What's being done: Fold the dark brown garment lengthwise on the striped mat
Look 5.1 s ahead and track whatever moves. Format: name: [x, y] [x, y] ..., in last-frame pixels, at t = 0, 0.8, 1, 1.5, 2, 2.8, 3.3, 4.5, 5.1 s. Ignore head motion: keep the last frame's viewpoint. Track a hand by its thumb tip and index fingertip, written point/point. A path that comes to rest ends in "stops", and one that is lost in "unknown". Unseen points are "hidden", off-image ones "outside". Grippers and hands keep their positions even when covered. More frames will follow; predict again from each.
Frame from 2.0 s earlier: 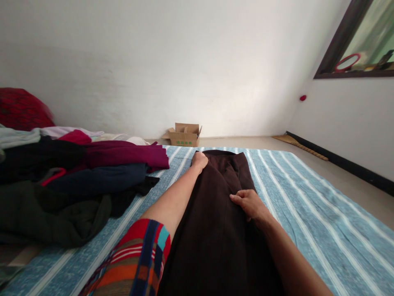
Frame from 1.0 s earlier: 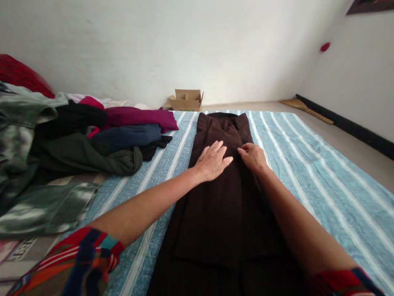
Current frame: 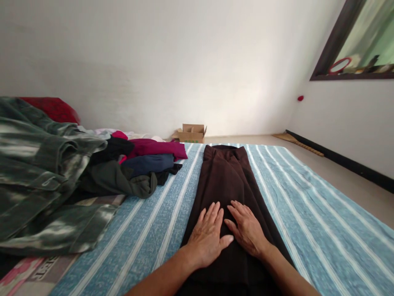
dark brown garment: [228, 215] [228, 215] [228, 215] [228, 215] [228, 215] [228, 190] [226, 190] [220, 187] [222, 186]
right hand: [228, 220]/[227, 207] [229, 220]/[227, 209] [229, 220]/[228, 209] [210, 199]/[210, 191] [213, 195]/[213, 186] [213, 195]/[212, 187] [213, 195]/[213, 187] [219, 169]/[220, 169] [221, 168]/[220, 169]

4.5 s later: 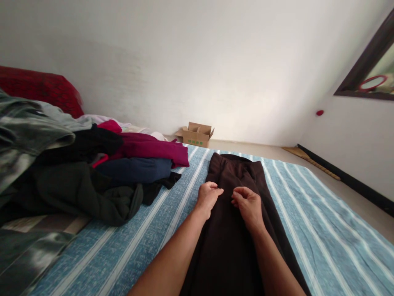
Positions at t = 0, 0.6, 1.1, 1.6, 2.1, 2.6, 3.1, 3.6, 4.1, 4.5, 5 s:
left hand: [223, 190]/[220, 187] [231, 193]/[228, 186] [231, 193]/[229, 186] [230, 194]/[229, 187] [230, 193]/[228, 187] [231, 193]/[228, 187] [230, 194]/[229, 187] [231, 194]/[227, 185] [230, 193]/[227, 184] [230, 194]/[228, 187] [231, 192]/[226, 182]
right hand: [233, 191]/[232, 191] [234, 190]/[233, 190] [234, 192]/[229, 192] [234, 193]/[232, 198] [240, 188]/[238, 192] [234, 191]/[230, 193] [233, 193]/[231, 198] [238, 188]/[236, 192] [234, 192]/[230, 195] [234, 193]/[231, 201] [237, 192]/[233, 195]

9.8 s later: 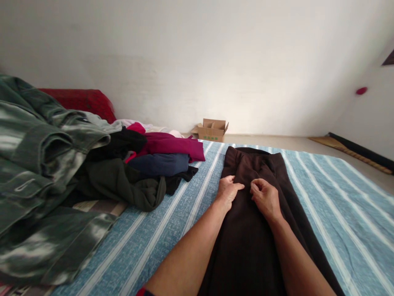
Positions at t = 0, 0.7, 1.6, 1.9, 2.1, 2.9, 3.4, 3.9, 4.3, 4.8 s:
right hand: [252, 184]/[250, 189] [252, 183]/[250, 188] [249, 185]/[246, 186] [250, 185]/[245, 188] [250, 186]/[246, 190] [252, 186]/[248, 188] [251, 186]/[248, 191] [254, 183]/[252, 186] [256, 179]/[256, 183] [255, 179]/[255, 184]

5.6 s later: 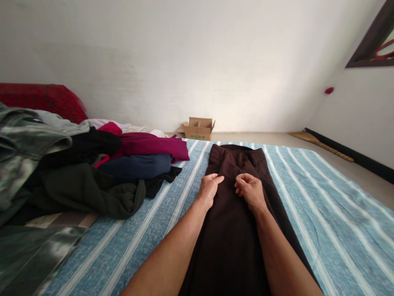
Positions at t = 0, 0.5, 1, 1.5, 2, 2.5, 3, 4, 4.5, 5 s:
dark brown garment: [240, 219] [239, 219] [238, 222] [243, 246] [242, 261] [244, 270] [247, 279] [248, 276] stops
left hand: [226, 177]/[222, 180] [224, 176]/[219, 183] [228, 183]/[222, 179] [222, 205]/[214, 206] [216, 212]/[214, 212] [214, 225]/[215, 209] [214, 249]/[215, 230] [210, 264]/[218, 247] [209, 261]/[217, 247] [233, 272]/[235, 247]
right hand: [236, 178]/[236, 182] [236, 179]/[236, 182] [270, 171]/[270, 174] outside [225, 284]/[235, 234] [227, 287]/[235, 242] outside/[239, 245] [235, 295]/[239, 247] outside/[240, 249] [229, 294]/[239, 247]

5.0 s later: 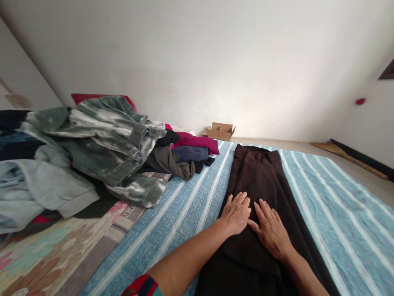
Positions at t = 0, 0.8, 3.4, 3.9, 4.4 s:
left hand: [251, 209]/[252, 201] [261, 225]/[256, 209] [264, 246]/[258, 222] [262, 246]/[257, 222] [271, 259]/[264, 229]
right hand: [248, 222]/[254, 205] [258, 242]/[251, 227] unknown

